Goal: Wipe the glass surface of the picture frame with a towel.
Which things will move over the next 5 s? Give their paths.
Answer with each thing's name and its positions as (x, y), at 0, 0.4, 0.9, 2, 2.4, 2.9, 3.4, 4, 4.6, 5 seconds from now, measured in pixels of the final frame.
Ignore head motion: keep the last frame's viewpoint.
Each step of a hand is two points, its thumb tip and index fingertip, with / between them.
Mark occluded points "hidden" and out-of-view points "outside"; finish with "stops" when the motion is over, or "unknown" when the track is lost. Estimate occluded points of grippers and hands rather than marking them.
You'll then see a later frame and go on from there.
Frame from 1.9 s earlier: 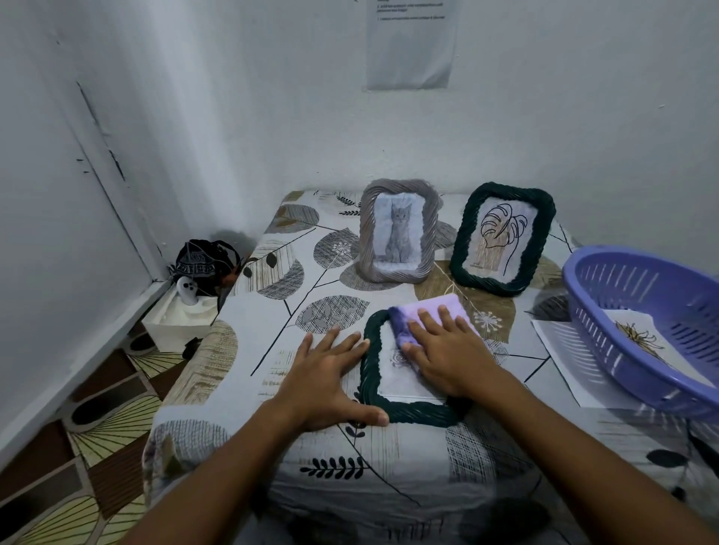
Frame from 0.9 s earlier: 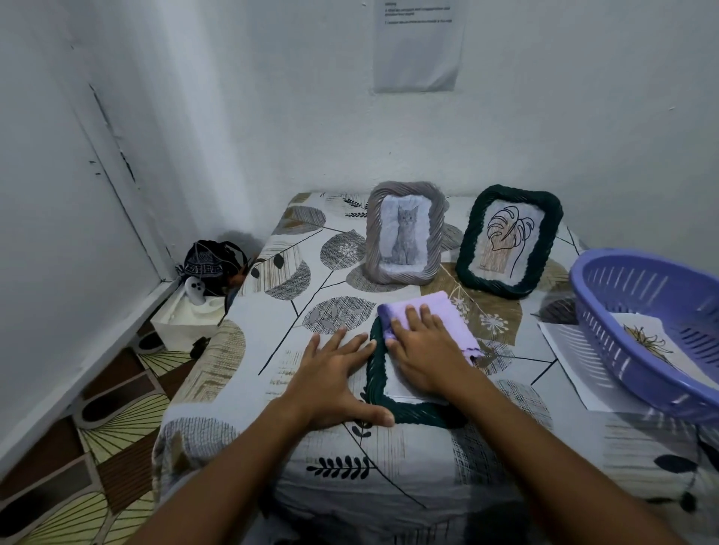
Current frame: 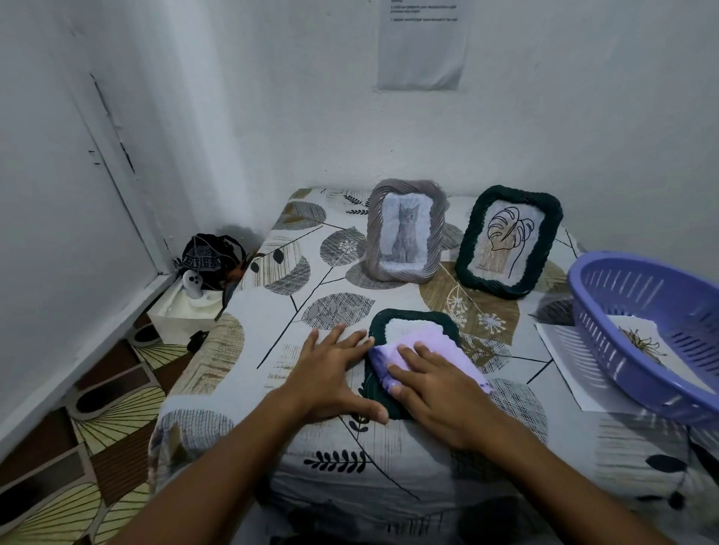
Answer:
purple towel: (429, 362) (429, 352) (424, 359) (427, 367) (448, 373) (449, 370) (446, 369) (489, 372) (499, 373) (500, 360)
left hand: (391, 417)/(376, 331) (372, 409)/(375, 327) (377, 400)/(381, 311) (379, 405)/(382, 313) (379, 407)/(382, 313) (378, 404)/(381, 313) (378, 407)/(381, 313) (382, 402)/(383, 312) (381, 401)/(381, 311) (393, 407)/(383, 313)
right hand: (390, 380)/(385, 354) (386, 369)/(386, 342) (394, 387)/(378, 363) (375, 399)/(376, 371) (394, 412)/(396, 388) (394, 406)/(385, 389) (396, 399)/(381, 384) (438, 407)/(424, 394) (447, 405)/(441, 399) (434, 363)/(434, 348)

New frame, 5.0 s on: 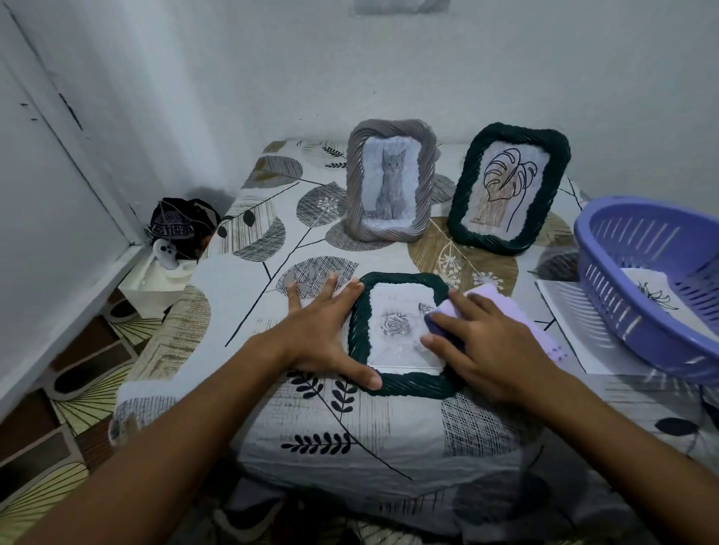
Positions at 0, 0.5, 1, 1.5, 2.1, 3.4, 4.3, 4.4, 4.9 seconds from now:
purple towel: (499, 325) (508, 346) (496, 310) (505, 346) (486, 343) (468, 317) (443, 320) (445, 339) (437, 317)
right hand: (424, 332)/(424, 314) (435, 380)/(429, 360) (431, 317)/(424, 299) (450, 383)/(422, 342) (424, 383)/(402, 358) (406, 305)/(424, 283) (374, 329)/(377, 287) (383, 356)/(378, 304) (360, 344)/(374, 287)

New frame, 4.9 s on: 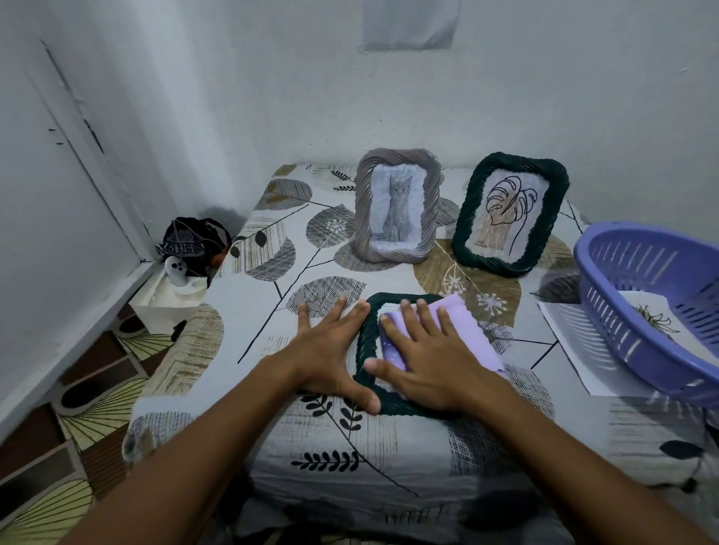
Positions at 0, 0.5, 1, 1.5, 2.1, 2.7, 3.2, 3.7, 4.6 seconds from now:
purple towel: (443, 337) (456, 367) (456, 397) (460, 390) (404, 359) (243, 355) (229, 364) (234, 349) (234, 349)
green frame with rose picture: (411, 354) (411, 354) (411, 354) (411, 354) (411, 354) (411, 354) (411, 354) (411, 355) (409, 284)
left hand: (381, 407)/(371, 298) (381, 410)/(371, 297) (383, 409)/(371, 297) (381, 406)/(368, 301) (347, 291)/(362, 296) (226, 337)/(227, 326) (207, 310)/(191, 324) (375, 296)/(371, 302) (351, 267)/(359, 270)
right hand: (369, 362)/(381, 307) (389, 383)/(392, 323) (422, 406)/(409, 339) (424, 441)/(418, 394) (430, 291)/(382, 306) (277, 341)/(282, 335) (309, 325)/(314, 328) (470, 321)/(460, 321) (461, 282)/(468, 246)

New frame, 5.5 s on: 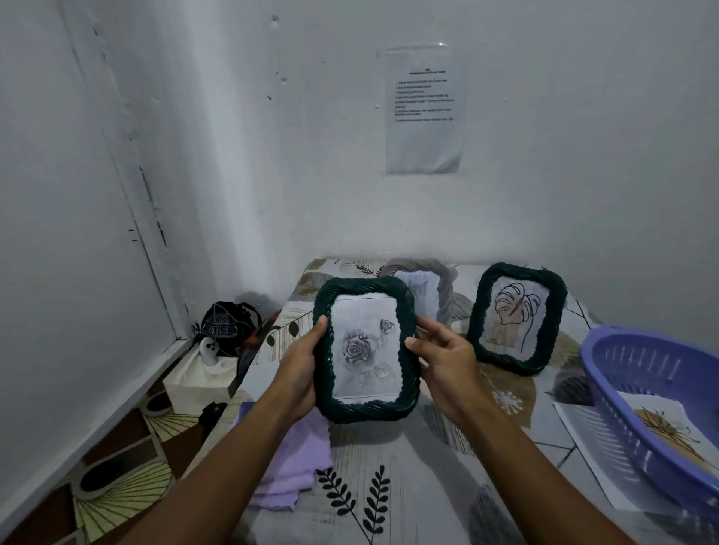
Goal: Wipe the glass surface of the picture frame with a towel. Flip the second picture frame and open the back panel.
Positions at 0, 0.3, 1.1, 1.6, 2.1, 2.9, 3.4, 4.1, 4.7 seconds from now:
green frame with rose picture: (366, 349) (314, 319) stops
gray frame with cat picture: (418, 297) (418, 297) (418, 297) (418, 297) (418, 297) (416, 305) (424, 313) (447, 385) (450, 388)
left hand: (330, 319)/(353, 322) (275, 297)/(299, 297) (281, 297)/(303, 300) (281, 297)/(304, 301) (231, 273)/(247, 278) (384, 282)/(396, 289) (382, 305)/(387, 302) (432, 363)/(431, 352) (438, 355)/(420, 349)
right hand: (407, 343)/(410, 317) (359, 330)/(349, 325) (372, 315)/(352, 324) (366, 317)/(352, 325) (375, 300)/(366, 307) (448, 296)/(438, 303) (467, 326)/(463, 310) (479, 401)/(485, 388) (478, 364)/(471, 352)

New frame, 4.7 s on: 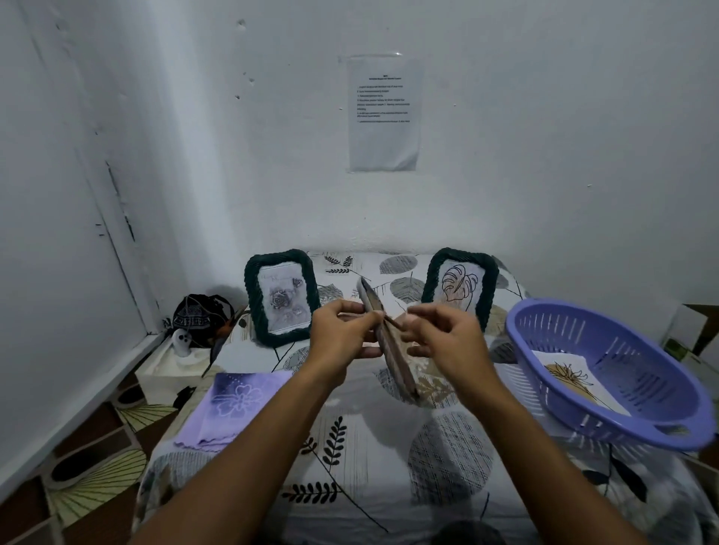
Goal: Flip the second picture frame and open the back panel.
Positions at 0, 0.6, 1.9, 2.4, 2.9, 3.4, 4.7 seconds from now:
gray frame with cat picture: (389, 339) (381, 376) (374, 404) stops
brown cardboard back panel: (394, 342) (380, 372) (375, 401) stops
left hand: (381, 316)/(368, 313) (340, 352)/(347, 349) (353, 352)/(340, 362) (348, 358)/(344, 361) (368, 364)/(347, 375) (375, 407)/(341, 370) (342, 427)/(331, 409)
right hand: (409, 319)/(404, 310) (416, 347)/(407, 359) (393, 356)/(404, 365) (400, 358)/(401, 364) (382, 362)/(401, 359) (385, 399)/(414, 371) (407, 434)/(417, 415)

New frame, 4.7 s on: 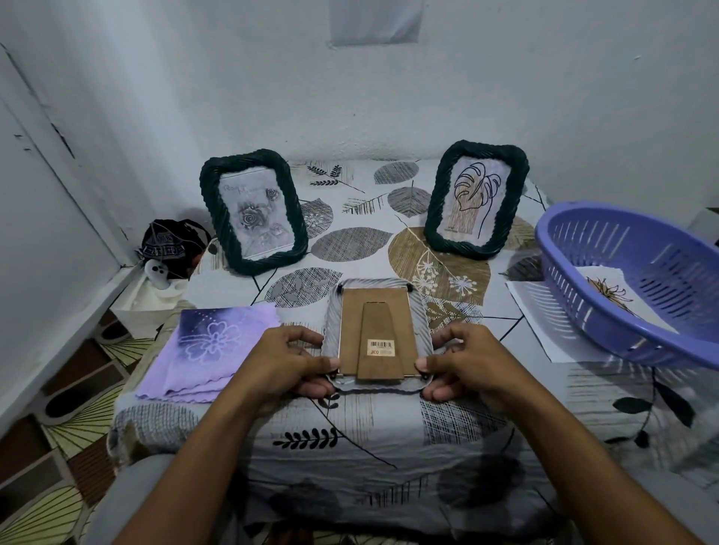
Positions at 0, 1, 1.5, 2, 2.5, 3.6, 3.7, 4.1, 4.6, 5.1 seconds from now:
gray frame with cat picture: (376, 335) (376, 335) (376, 335) (376, 335) (351, 340) (349, 346) stops
brown cardboard back panel: (377, 331) (377, 331) (377, 331) (377, 331) (353, 338) (352, 334) (352, 333) (353, 332) (353, 329) (366, 320)
left hand: (340, 366)/(325, 345) (338, 367)/(325, 346) (334, 368)/(323, 347) (333, 283)/(321, 282) (299, 265)/(299, 280) (318, 285)/(319, 283) (317, 281)/(319, 283) (319, 288)/(318, 291) (319, 320)/(329, 305) (335, 308)/(339, 300)
right hand: (418, 369)/(429, 346) (424, 372)/(429, 350) (425, 369)/(430, 350) (426, 306)/(423, 313) (397, 311)/(398, 322) (363, 329)/(362, 310) (365, 329)/(362, 311) (366, 329)/(363, 310) (363, 310)/(372, 295) (384, 320)/(385, 289)

